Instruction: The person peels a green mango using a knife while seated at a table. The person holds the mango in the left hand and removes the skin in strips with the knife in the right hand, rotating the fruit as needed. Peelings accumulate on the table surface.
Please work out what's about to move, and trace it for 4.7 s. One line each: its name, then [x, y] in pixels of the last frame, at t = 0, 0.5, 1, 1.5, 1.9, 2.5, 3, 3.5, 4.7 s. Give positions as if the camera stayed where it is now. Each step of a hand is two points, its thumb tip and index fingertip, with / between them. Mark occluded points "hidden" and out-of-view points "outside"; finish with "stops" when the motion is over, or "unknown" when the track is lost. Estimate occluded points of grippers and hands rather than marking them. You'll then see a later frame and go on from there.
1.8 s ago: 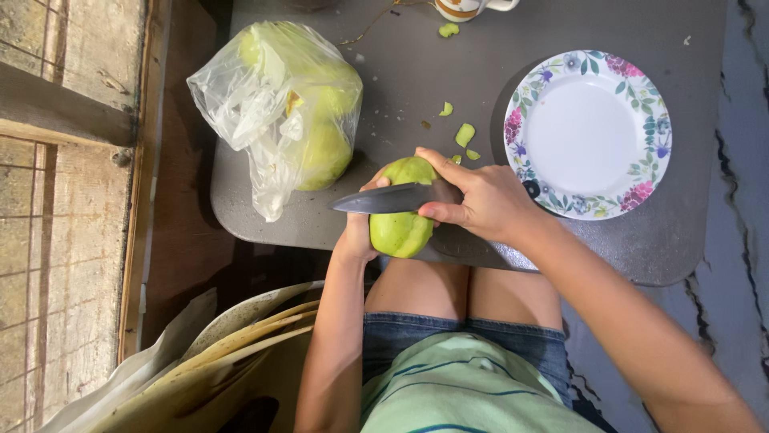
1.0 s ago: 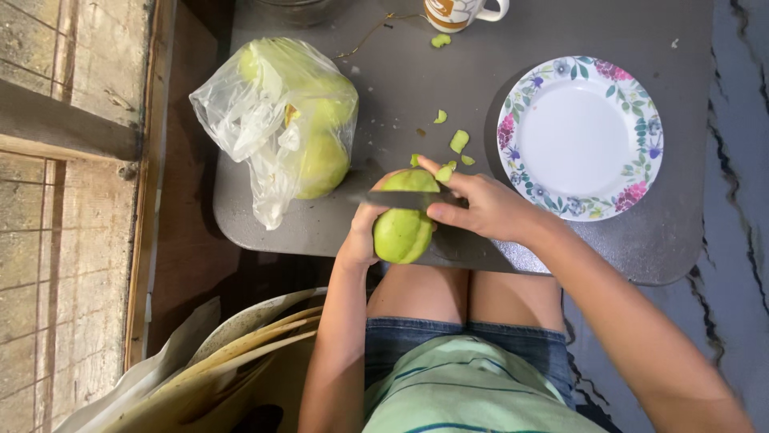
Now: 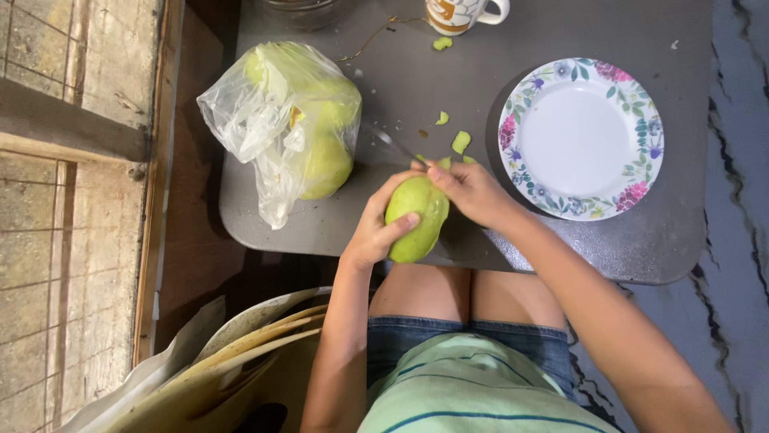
green mango: [417, 218] [405, 214] [407, 215] [404, 212] [419, 211] [380, 183] [385, 168] [386, 166] [389, 181]
kitchen knife with black handle: [423, 162] [423, 196] [420, 193] [416, 174] [429, 154] [419, 174] [415, 196] stops
left hand: [415, 219]/[420, 180] [385, 208]/[403, 174] [396, 211]/[399, 175] [404, 216]/[403, 172] [423, 228]/[422, 174] [332, 170]/[384, 151] [346, 152]/[378, 144] [347, 148]/[381, 139] [355, 160]/[388, 155]
right hand: [430, 169]/[417, 167] [426, 207]/[412, 152] [419, 207]/[415, 160] [427, 185]/[415, 162] [441, 153]/[419, 178] [427, 183]/[442, 124] [408, 212]/[411, 150] [407, 213]/[418, 139] [407, 214]/[408, 157]

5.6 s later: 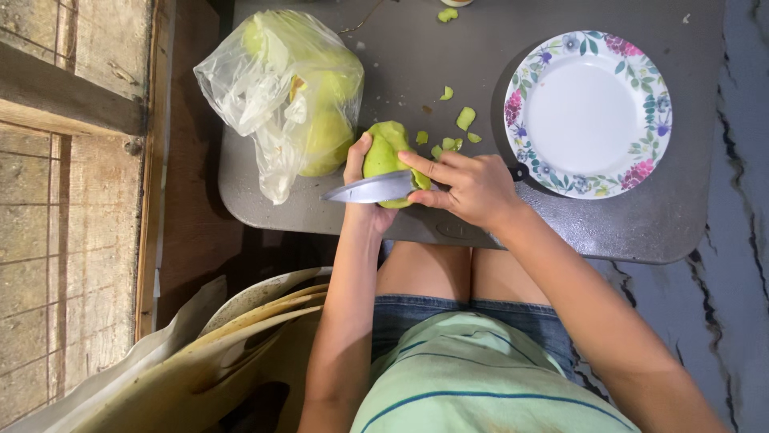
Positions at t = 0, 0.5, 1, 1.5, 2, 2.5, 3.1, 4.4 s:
green mango: [392, 162] [384, 169] [383, 172] [382, 175] [379, 178] [376, 177] [377, 177] [393, 155]
kitchen knife with black handle: [416, 183] [443, 153] [439, 140] [442, 155] [440, 157] [435, 140] [442, 155] [419, 192]
left hand: [360, 134]/[395, 135] [350, 145]/[388, 138] [351, 146]/[389, 139] [349, 148]/[386, 141] [346, 150]/[389, 143] [344, 154]/[385, 147] [345, 155]/[382, 144] [355, 132]/[387, 124]
right hand: [418, 204]/[409, 158] [441, 187]/[443, 183] [443, 154]/[449, 172] [439, 167]/[454, 159] [430, 168]/[469, 114] [451, 138]/[447, 119] [459, 130]/[464, 94] [411, 214]/[414, 141]

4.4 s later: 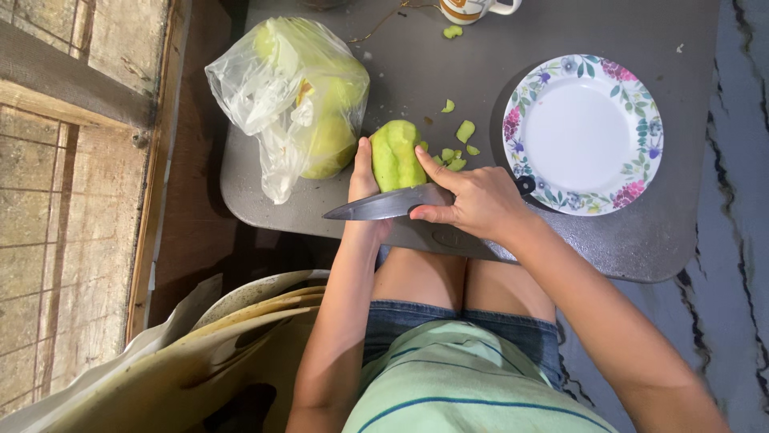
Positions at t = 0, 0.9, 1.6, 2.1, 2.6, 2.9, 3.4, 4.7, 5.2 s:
green mango: [398, 162] [393, 164] [391, 171] [384, 173] [386, 168] [408, 159] [406, 159] [409, 175] [410, 176]
kitchen knife with black handle: [422, 200] [410, 186] [406, 182] [458, 130] [467, 149] [474, 142] [432, 180] [427, 175] [425, 168]
left hand: [361, 138]/[393, 131] [356, 141]/[385, 129] [356, 146]/[380, 135] [348, 154]/[383, 146] [348, 149]/[395, 137] [373, 130]/[417, 129] [372, 128]/[413, 134] [378, 143]/[405, 131] [375, 150]/[401, 141]
right hand: [414, 220]/[419, 150] [403, 204]/[416, 140] [397, 195]/[409, 137] [475, 119]/[437, 125] [493, 123]/[445, 180] [503, 106]/[463, 169] [431, 192]/[449, 113] [426, 188]/[433, 126] [427, 179]/[428, 129]

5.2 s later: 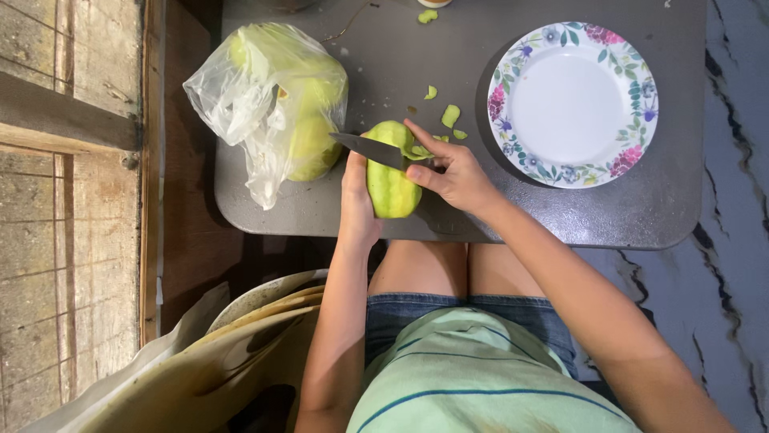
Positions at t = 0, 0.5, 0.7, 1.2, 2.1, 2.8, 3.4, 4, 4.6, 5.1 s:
green mango: [393, 171] [388, 171] [388, 171] [394, 172] [393, 181] [399, 193] [394, 191] [399, 183] [366, 165] [381, 153]
kitchen knife with black handle: [406, 161] [398, 156] [393, 148] [396, 148] [402, 157] [422, 175] [403, 152] [420, 134] [419, 145] [409, 190]
left hand: [354, 149]/[381, 137] [348, 151]/[378, 137] [348, 155]/[365, 131] [354, 156]/[381, 142] [356, 162]/[378, 137] [375, 174]/[395, 146] [373, 174]/[379, 140] [389, 173]/[388, 145] [324, 154]/[362, 137] [346, 139]/[378, 132]
right hand: [408, 172]/[406, 122] [402, 173]/[404, 127] [393, 161]/[394, 122] [394, 161]/[401, 123] [394, 167]/[389, 132] [420, 184]/[408, 148] [408, 162]/[395, 143] [421, 124]/[404, 150] [433, 146]/[421, 131] [400, 208]/[410, 136]

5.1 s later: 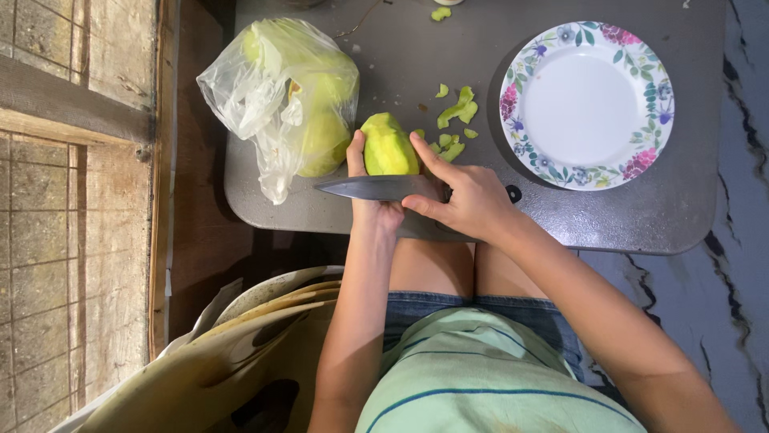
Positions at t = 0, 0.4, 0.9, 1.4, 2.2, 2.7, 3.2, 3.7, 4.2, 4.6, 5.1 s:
green mango: [388, 150] [386, 152] [388, 151] [387, 157] [389, 159] [385, 162] [392, 166] [391, 165] [392, 165] [393, 166] [389, 160]
kitchen knife with black handle: [416, 189] [413, 190] [412, 185] [406, 170] [406, 161] [428, 189] [421, 192] [417, 184] [414, 177] [415, 189] [429, 139]
left hand: [353, 135]/[386, 130] [350, 145]/[388, 134] [350, 149]/[387, 133] [350, 149]/[381, 141] [353, 147]/[386, 134] [349, 142]/[384, 137] [360, 144]/[395, 139] [365, 145]/[394, 140] [369, 149]/[380, 130] [373, 153]/[381, 125] [357, 145]/[389, 134]
right hand: [406, 207]/[418, 133] [398, 209]/[413, 131] [400, 205]/[411, 135] [397, 188]/[407, 135] [399, 181]/[407, 130] [418, 202]/[421, 135] [410, 210]/[411, 145] [412, 201]/[415, 143] [402, 191]/[410, 134] [413, 206]/[407, 148] [442, 157]/[437, 110]

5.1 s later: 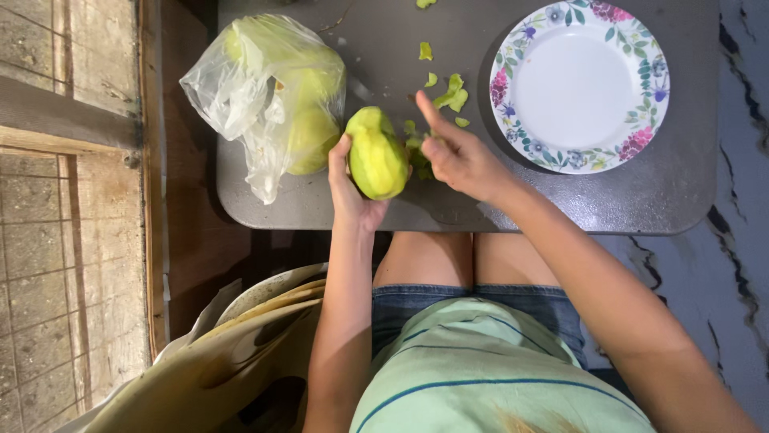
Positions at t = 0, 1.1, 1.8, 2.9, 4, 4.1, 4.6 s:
green mango: [376, 153] [377, 152] [385, 161] [380, 167] stops
kitchen knife with black handle: [415, 129] [409, 179] [412, 184] [405, 187] [416, 195] [417, 192] [405, 176]
left hand: [343, 139]/[375, 126] [345, 138]/[382, 125] [356, 141]/[389, 137] [355, 150]/[389, 144] [359, 143]/[396, 142] [360, 143]/[397, 143] [351, 143]/[394, 148]
right hand: [428, 146]/[422, 99] [405, 198]/[401, 120] [409, 207]/[399, 128] [397, 205]/[384, 144] [415, 216]/[413, 111] [414, 214]/[411, 112] [402, 199]/[406, 116]

